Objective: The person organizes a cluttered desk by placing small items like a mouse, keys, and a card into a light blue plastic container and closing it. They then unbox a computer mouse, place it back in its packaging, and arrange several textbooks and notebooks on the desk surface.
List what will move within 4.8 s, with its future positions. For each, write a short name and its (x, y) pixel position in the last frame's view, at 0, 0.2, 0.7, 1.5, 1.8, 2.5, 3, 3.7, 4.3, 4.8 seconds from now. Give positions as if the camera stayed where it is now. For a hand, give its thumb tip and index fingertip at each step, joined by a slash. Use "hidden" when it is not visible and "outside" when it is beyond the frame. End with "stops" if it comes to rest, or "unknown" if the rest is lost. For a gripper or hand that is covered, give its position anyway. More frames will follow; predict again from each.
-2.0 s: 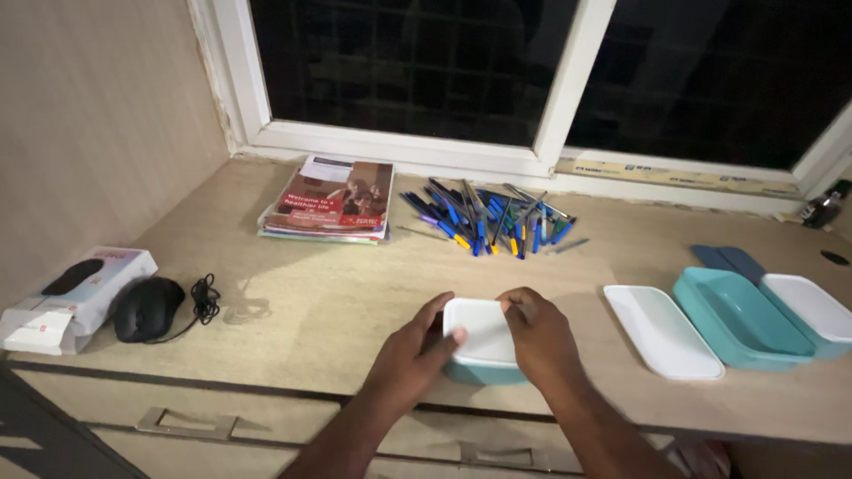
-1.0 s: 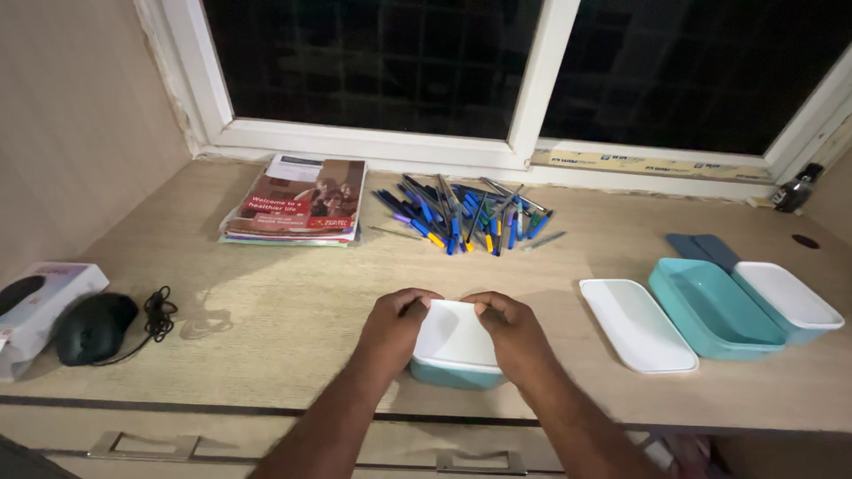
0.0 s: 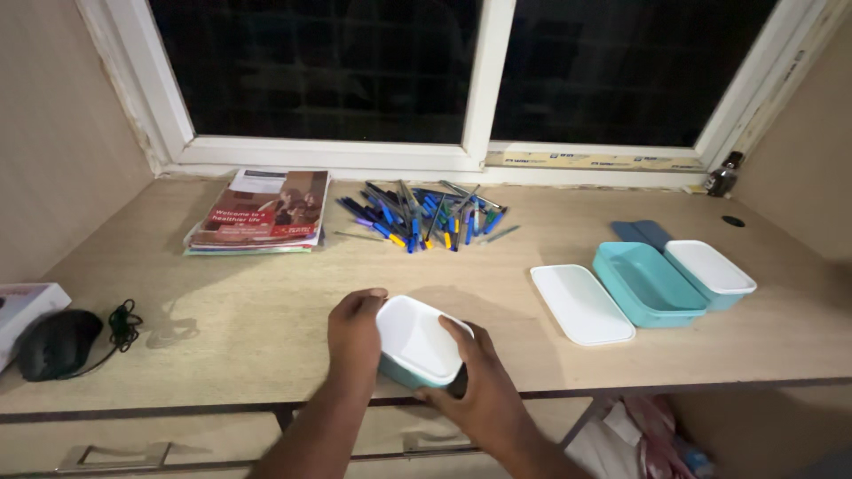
small teal container with white lid: (421, 343) (447, 349) (637, 328) (752, 253) (749, 247) (738, 244) (743, 250) stops
left hand: (379, 295)/(386, 292) (398, 304)/(411, 305) (560, 392)/(532, 319) (662, 345)/(648, 272) (688, 333)/(683, 275) (669, 322)/(672, 302) (628, 292)/(601, 257) (603, 299)/(592, 268) (487, 319)/(478, 289) (420, 368)/(405, 321)
right hand: (419, 396)/(443, 318) (448, 398)/(477, 324) (637, 365)/(670, 328) (740, 279)/(787, 254) (739, 268)/(779, 245) (719, 271)/(764, 243) (717, 276)/(786, 238) (630, 328)/(634, 291) (502, 347)/(514, 308) (440, 377)/(451, 332)

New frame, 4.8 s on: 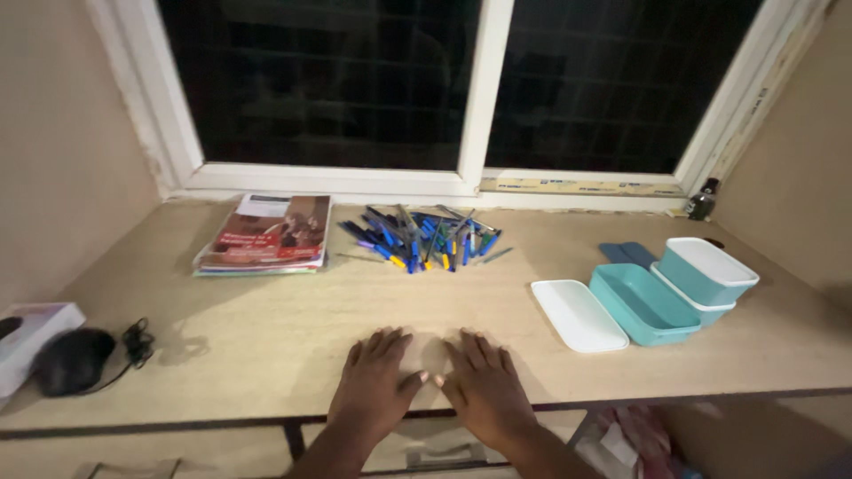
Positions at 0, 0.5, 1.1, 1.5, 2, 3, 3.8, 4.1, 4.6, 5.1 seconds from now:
black wired computer mouse: (72, 361) (72, 361) (72, 361) (72, 361) (72, 361) (49, 350) (194, 335) (307, 329) (434, 323) (444, 326)
white cardboard mouse box: (27, 339) (27, 339) (27, 339) (27, 339) (27, 339) (24, 338) (154, 333) (241, 327) (321, 323) (343, 323)
left hand: (422, 375)/(408, 331) (378, 395)/(372, 350) (297, 389)/(285, 352) (113, 362)/(53, 311) (52, 362)/outside (17, 365)/outside (150, 364)/(93, 332) (245, 370)/(196, 328) (352, 384)/(302, 320) (355, 370)/(345, 321)
right hand: (440, 383)/(451, 342) (404, 388)/(411, 344) (314, 386)/(316, 343) (272, 381)/(273, 337) (181, 382)/(188, 322) (52, 395)/(34, 337) (222, 364)/(219, 308) (333, 357)/(327, 307) (449, 349)/(446, 305) (450, 350)/(455, 307)

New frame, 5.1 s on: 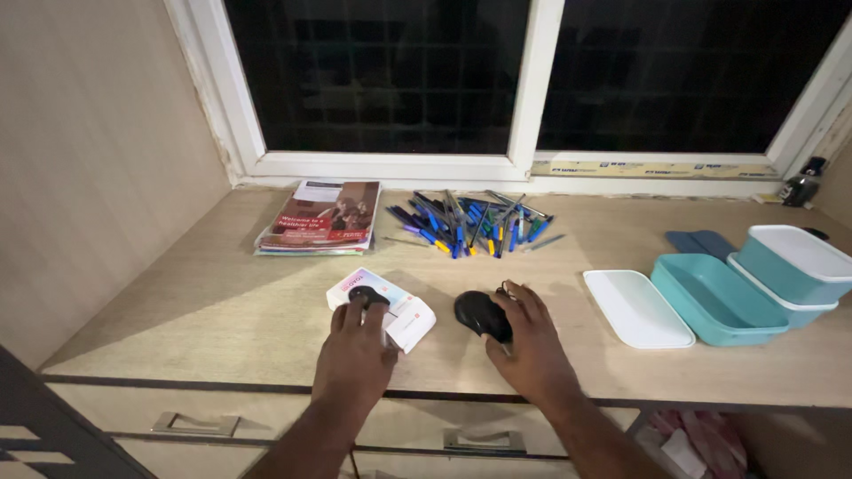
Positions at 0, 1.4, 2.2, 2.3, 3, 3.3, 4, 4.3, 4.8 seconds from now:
black wired computer mouse: (482, 314) (464, 312) stops
white cardboard mouse box: (382, 307) (418, 337) (412, 340) (415, 342) (430, 342) (442, 342) (435, 349) (442, 352) (438, 340)
left hand: (392, 354)/(382, 305) (394, 310)/(384, 279) (405, 297)/(412, 298) (409, 301)/(415, 297) (418, 309)/(419, 280) (422, 317)/(419, 285) (420, 317)/(441, 270) (439, 321)/(435, 275) (479, 360)/(434, 279)
right hand: (489, 340)/(495, 295) (460, 329)/(450, 296) (442, 338)/(440, 302) (430, 347)/(441, 301) (436, 347)/(450, 307) (461, 357)/(467, 314) (453, 367)/(463, 320) (466, 360)/(465, 333) (478, 365)/(464, 329)

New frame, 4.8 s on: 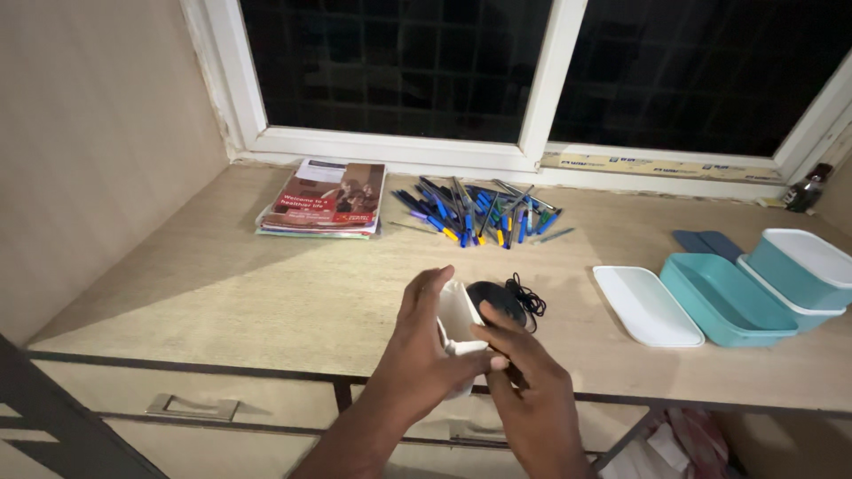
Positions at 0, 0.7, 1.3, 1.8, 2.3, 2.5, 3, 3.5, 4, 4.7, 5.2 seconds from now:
black wired computer mouse: (497, 303) (497, 303) (499, 304) (499, 310) (505, 296) (500, 298) (463, 319) (454, 330) (447, 326) (449, 335) (445, 334)
white cardboard mouse box: (459, 335) (443, 326) (421, 324) (407, 310) (415, 313) (415, 310) (415, 315) (415, 320) stops
left hand: (498, 357)/(451, 271) (449, 363)/(450, 272) (423, 360)/(423, 271) (407, 337)/(408, 274) (414, 342)/(416, 281) (411, 339)/(412, 279) (415, 344)/(425, 285) (407, 345)/(426, 290) (414, 347)/(428, 291) stops
right hand: (493, 361)/(480, 324) (462, 379)/(456, 336) (488, 334)/(535, 281) (500, 336)/(530, 289) (511, 324)/(531, 287) (507, 328)/(525, 288) (473, 355)/(501, 290) (466, 363)/(472, 305) (451, 364)/(465, 303) (461, 350)/(467, 316) (443, 370)/(471, 292)

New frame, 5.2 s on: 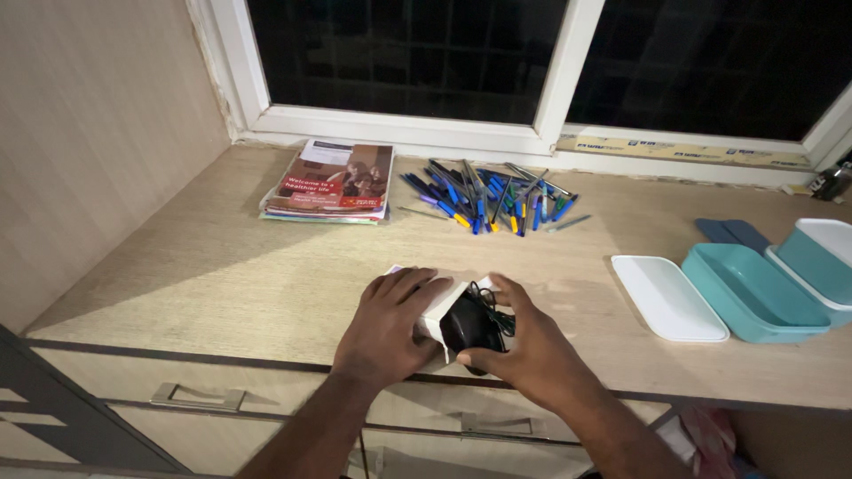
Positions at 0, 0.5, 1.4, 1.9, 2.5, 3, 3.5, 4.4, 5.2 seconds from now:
black wired computer mouse: (470, 327) (472, 329) (468, 329) (469, 322) (471, 321) (462, 311) (457, 301) (438, 289) (462, 303)
white cardboard mouse box: (437, 310) (436, 311) (433, 308) (436, 307) (439, 306) (437, 301) (439, 299) (432, 294) (464, 320)
left hand: (432, 338)/(445, 279) (431, 335)/(446, 280) (430, 339)/(444, 283) (432, 336)/(446, 279) (437, 339)/(446, 278) (437, 338)/(441, 273) (435, 337)/(442, 270) (429, 325)/(426, 263) (457, 337)/(423, 267)
right hand: (461, 361)/(490, 280) (467, 363)/(481, 290) (467, 356)/(469, 296) (459, 343)/(476, 287) (463, 360)/(483, 292) (467, 341)/(486, 282) (484, 310)/(496, 281) (451, 322)/(455, 282) (493, 330)/(505, 284)

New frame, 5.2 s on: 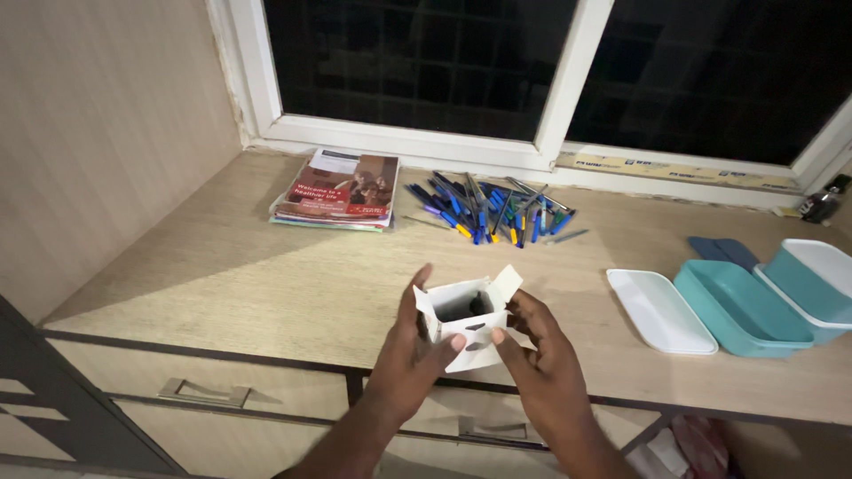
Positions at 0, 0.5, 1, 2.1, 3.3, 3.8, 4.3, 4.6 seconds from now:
white cardboard mouse box: (466, 323) (466, 320) (467, 322) (474, 319) (486, 333) stops
left hand: (459, 338)/(428, 273) (438, 324)/(430, 285) (443, 306)/(448, 300) (483, 340)/(466, 300) (479, 317)/(456, 267) (492, 327)/(484, 295) (498, 348)/(486, 303) (493, 348)/(488, 304)
right hand: (493, 334)/(505, 291) (488, 333)/(511, 282) (482, 340)/(496, 288) (506, 316)/(501, 297) (515, 307)/(511, 280) (514, 324)/(510, 282) (525, 323)/(502, 287) (526, 313)/(505, 285)

